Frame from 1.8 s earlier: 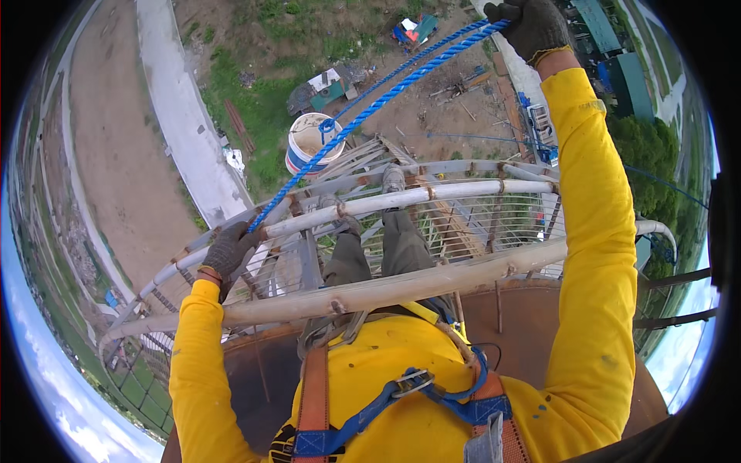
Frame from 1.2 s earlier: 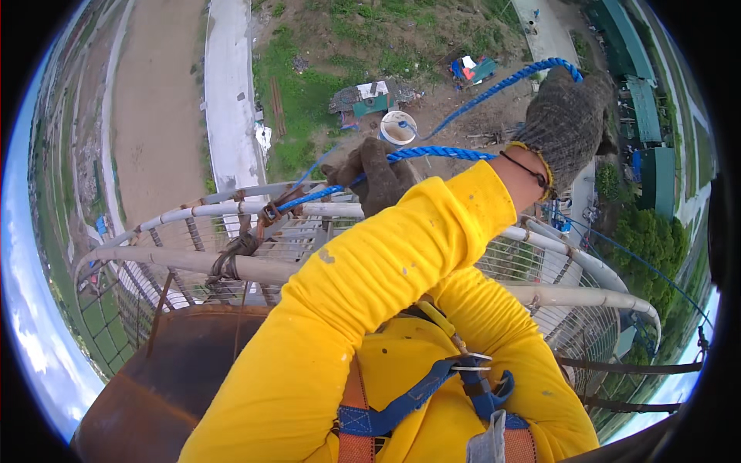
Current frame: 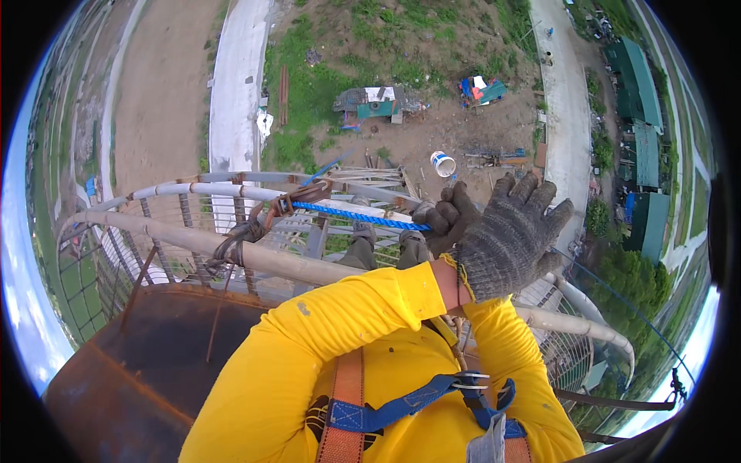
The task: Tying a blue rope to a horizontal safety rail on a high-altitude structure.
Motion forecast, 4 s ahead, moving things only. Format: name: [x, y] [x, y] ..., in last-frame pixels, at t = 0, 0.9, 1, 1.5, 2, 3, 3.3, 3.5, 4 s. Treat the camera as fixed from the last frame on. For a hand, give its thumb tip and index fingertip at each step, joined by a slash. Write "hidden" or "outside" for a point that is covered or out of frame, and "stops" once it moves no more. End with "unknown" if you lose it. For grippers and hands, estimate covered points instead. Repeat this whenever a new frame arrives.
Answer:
blue twisted rope: [370, 219] [447, 222] [443, 229] [311, 217] [344, 189] [325, 194] [342, 193] [342, 189] hidden
white bucket with blue label: [443, 163] [336, 162] [332, 160] [369, 152] [404, 152] [424, 163] [436, 171] [434, 187] hidden
left hand: [545, 250]/[549, 196] [415, 239]/[403, 225] [408, 246]/[395, 233] [397, 227]/[374, 218] [347, 223]/[326, 202] [307, 219]/[301, 204] [322, 213]/[306, 202] [307, 209]/[305, 200] [450, 211]/[454, 197]
right hand: [471, 204]/[450, 194] [584, 177]/[589, 180] [582, 177]/[569, 177] [473, 225]/[468, 212] [584, 312]/[587, 319] [589, 319]/[583, 319] [589, 320]/[582, 319] [571, 305]/[559, 303] [538, 260]/[534, 275]

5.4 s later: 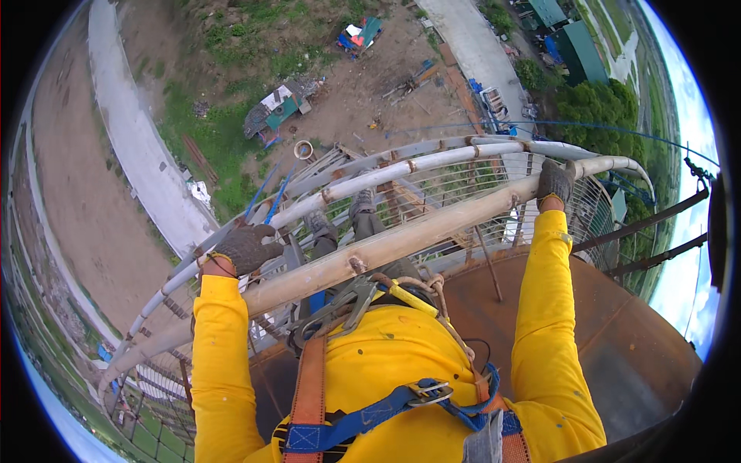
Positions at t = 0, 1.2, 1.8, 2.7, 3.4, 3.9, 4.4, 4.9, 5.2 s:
white bucket with blue label: [303, 150] [303, 170] [313, 169] [291, 171] [284, 173] [281, 175] [278, 176] [283, 175] [287, 176]
left hand: [278, 248]/[267, 229] [288, 235]/[274, 233] stops
right hand: [545, 159]/[567, 159] [538, 152]/[543, 150] stops

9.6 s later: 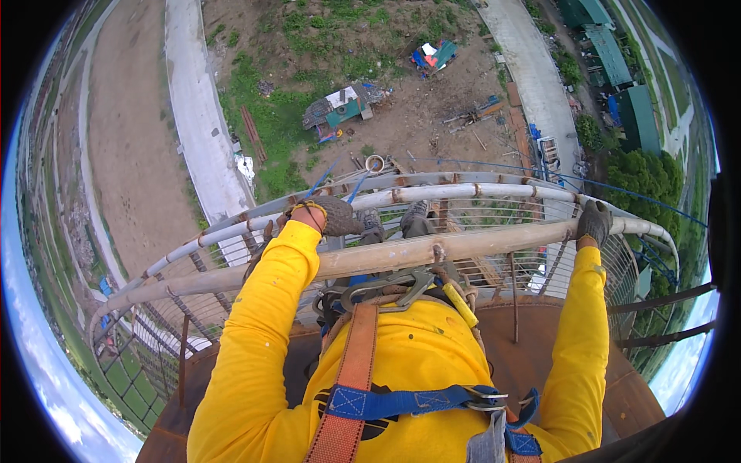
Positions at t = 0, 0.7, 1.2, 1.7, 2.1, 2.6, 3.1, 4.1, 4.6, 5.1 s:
blue twisted rope: [355, 191] [354, 190] [352, 189] [350, 188] [350, 188] [350, 189] [351, 189] [353, 191] [353, 190] [361, 205]
white bucket with blue label: [375, 164] [371, 160] [361, 157] [355, 156] [355, 156] [356, 159] [361, 161] [364, 163] [366, 159] [387, 154]
right hand: [589, 199]/[596, 204] [590, 200]/[596, 204] [591, 200]/[596, 203] [592, 200]/[596, 205] [593, 202]/[597, 205] [591, 201]/[596, 204] [592, 202]/[597, 205] [592, 201]/[596, 204] [584, 191]/[597, 186] [388, 185]/[397, 199]

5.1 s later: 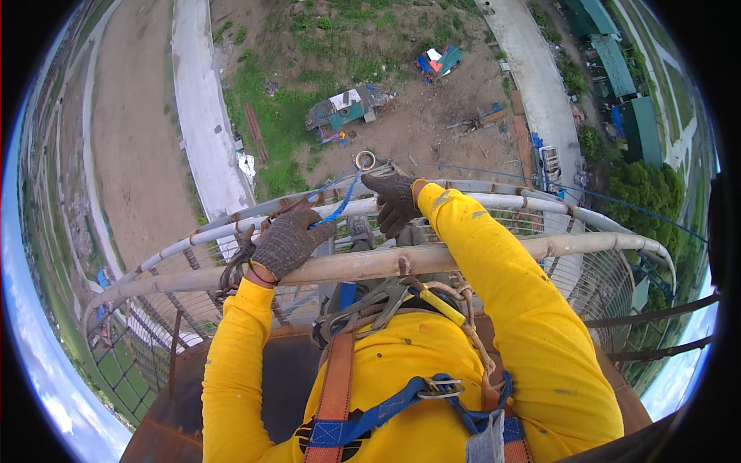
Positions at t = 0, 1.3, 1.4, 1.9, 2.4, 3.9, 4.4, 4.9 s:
blue twisted rope: [337, 212] [515, 148] [405, 218] [417, 182] [442, 218] [339, 229] [433, 163] [354, 221]
white bucket with blue label: [365, 161] hidden hidden [417, 162] [377, 157] [355, 159] [342, 149] [350, 156]
left hand: [333, 238]/[325, 229] [502, 171]/[497, 131] [445, 172]/[455, 153] [348, 224]/[355, 214] [659, 248]/[633, 210] [514, 238]/[498, 184] [412, 218]/[425, 193] [491, 234]/[476, 177]
right hand: [368, 192]/[379, 205] [384, 195]/[390, 182] [504, 156]/[481, 167] [487, 154]/[477, 156] [509, 295]/[488, 281] [533, 197]/[513, 193] [476, 201]/[470, 179] [592, 179]/[568, 174]

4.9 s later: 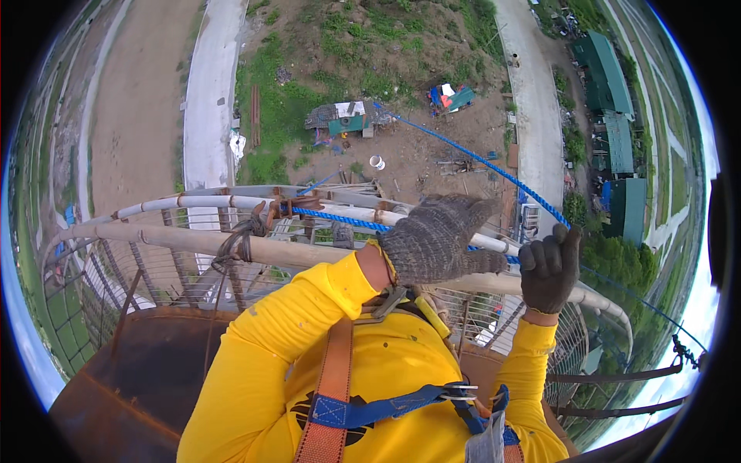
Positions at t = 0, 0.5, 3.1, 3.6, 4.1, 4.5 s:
blue twisted rope: [365, 225] [339, 227] [398, 239] [487, 242] [388, 239] [384, 227]
left hand: [492, 262]/[488, 212] [437, 254]/[454, 234] [574, 283]/[556, 254] [399, 246]/[387, 230] [525, 254]/[532, 227] [555, 281]/[560, 217]
right hand: [581, 236]/[564, 227] [423, 267]/[424, 235] [425, 266]/[425, 239] [678, 248]/[660, 250] [465, 240]/[468, 213] [598, 221]/[588, 228]

